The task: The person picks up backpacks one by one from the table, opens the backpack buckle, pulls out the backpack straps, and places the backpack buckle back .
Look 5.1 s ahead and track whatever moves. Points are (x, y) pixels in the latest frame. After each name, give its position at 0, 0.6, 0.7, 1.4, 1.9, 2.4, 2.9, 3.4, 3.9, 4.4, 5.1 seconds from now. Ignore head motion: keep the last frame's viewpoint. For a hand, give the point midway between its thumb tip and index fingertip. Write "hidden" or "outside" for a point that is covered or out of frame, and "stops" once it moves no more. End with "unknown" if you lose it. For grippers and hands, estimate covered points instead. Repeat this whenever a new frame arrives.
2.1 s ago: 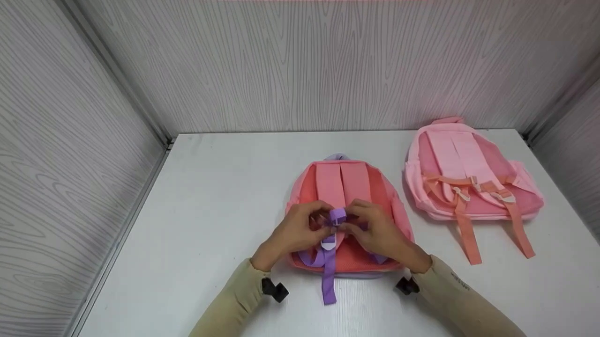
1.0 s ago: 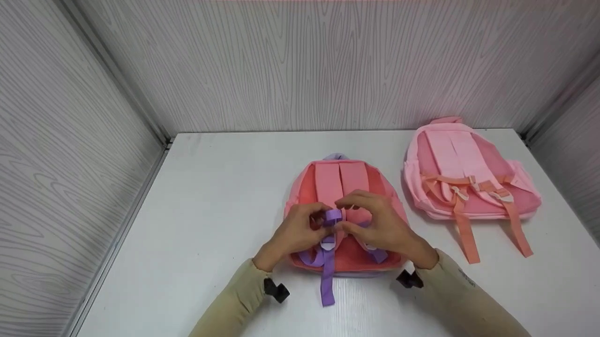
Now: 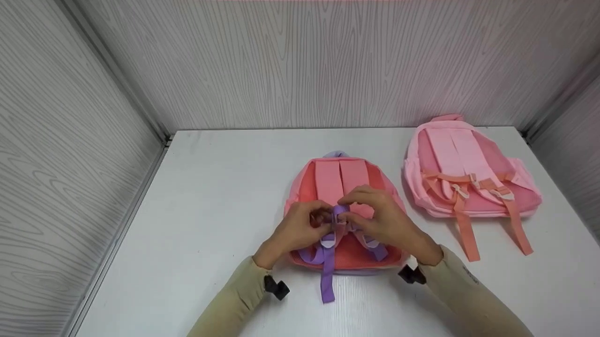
left hand: (332, 216) (330, 217) (331, 217) (332, 217) (332, 217) (332, 217) (334, 216) (337, 217) (346, 214) (357, 211) (373, 210)
right hand: (335, 208) (341, 207) (342, 207) (355, 202) (369, 201) (384, 196) (395, 194) (399, 196) stops

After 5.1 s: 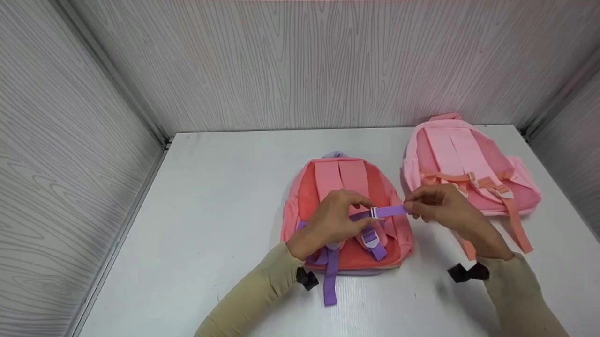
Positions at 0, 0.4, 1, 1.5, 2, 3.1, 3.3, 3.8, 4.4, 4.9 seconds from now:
left hand: (372, 210) (380, 212) (391, 211) (395, 212) (399, 217) (397, 219) (396, 219) (369, 213) (308, 203) (285, 220)
right hand: (400, 199) (402, 200) (403, 204) (403, 206) (405, 210) (403, 212) (403, 211) (406, 207) (406, 216) (400, 226)

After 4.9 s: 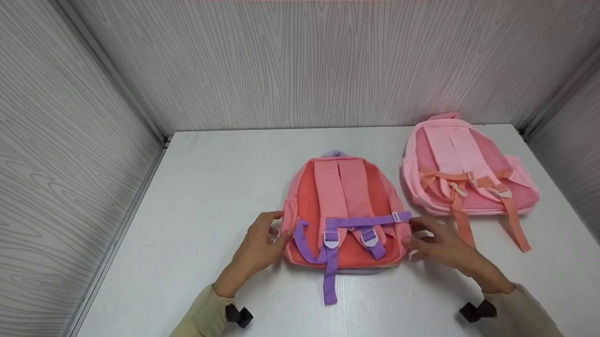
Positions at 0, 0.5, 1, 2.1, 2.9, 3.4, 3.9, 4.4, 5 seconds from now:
coral backpack with purple straps: (345, 213) (332, 213) (304, 212) (268, 200) (242, 189) (225, 180) (212, 177) stops
left hand: (285, 219) (272, 224) (244, 225) (207, 214) (181, 203) (164, 194) (153, 191) (152, 189) (156, 183)
right hand: (399, 225) (381, 229) (350, 226) (314, 210) (284, 198) (265, 189) (253, 186) (253, 185) (273, 183)

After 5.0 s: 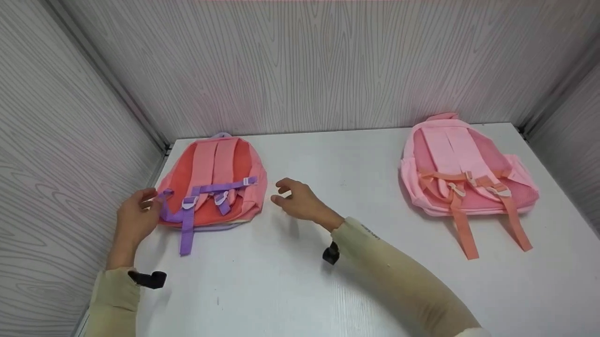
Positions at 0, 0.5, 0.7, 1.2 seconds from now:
left hand: (155, 189) (201, 179) (225, 177) (280, 171)
right hand: (270, 187) (302, 182) (320, 177) (377, 150)

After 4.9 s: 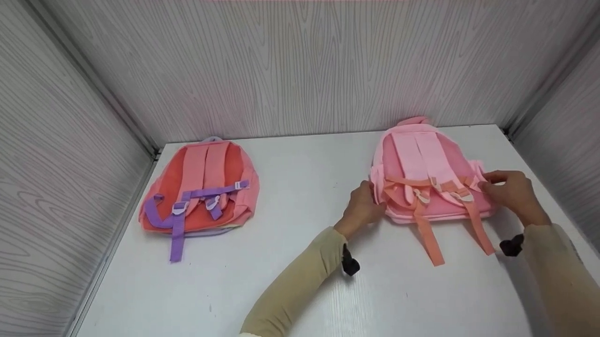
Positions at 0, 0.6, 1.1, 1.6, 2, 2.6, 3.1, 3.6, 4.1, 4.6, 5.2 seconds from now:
light pink backpack with orange straps: (428, 174) (406, 174) (390, 176) (376, 178) (367, 181) (349, 185) (337, 190) stops
left hand: (377, 192) (355, 192) (339, 194) (324, 197) (316, 200) (295, 205) (282, 209) (277, 210) (275, 200) (294, 192) (320, 192)
right hand: (478, 175) (454, 175) (438, 176) (425, 177) (417, 179) (396, 187) (386, 193) (383, 194) (385, 185) (365, 183) (340, 193)

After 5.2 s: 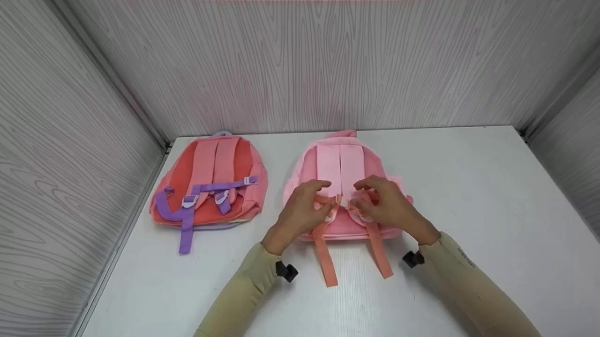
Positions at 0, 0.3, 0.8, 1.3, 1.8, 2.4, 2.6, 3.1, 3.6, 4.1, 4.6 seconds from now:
right hand: (350, 192) (343, 198) (339, 201) (340, 200) (341, 196) stops

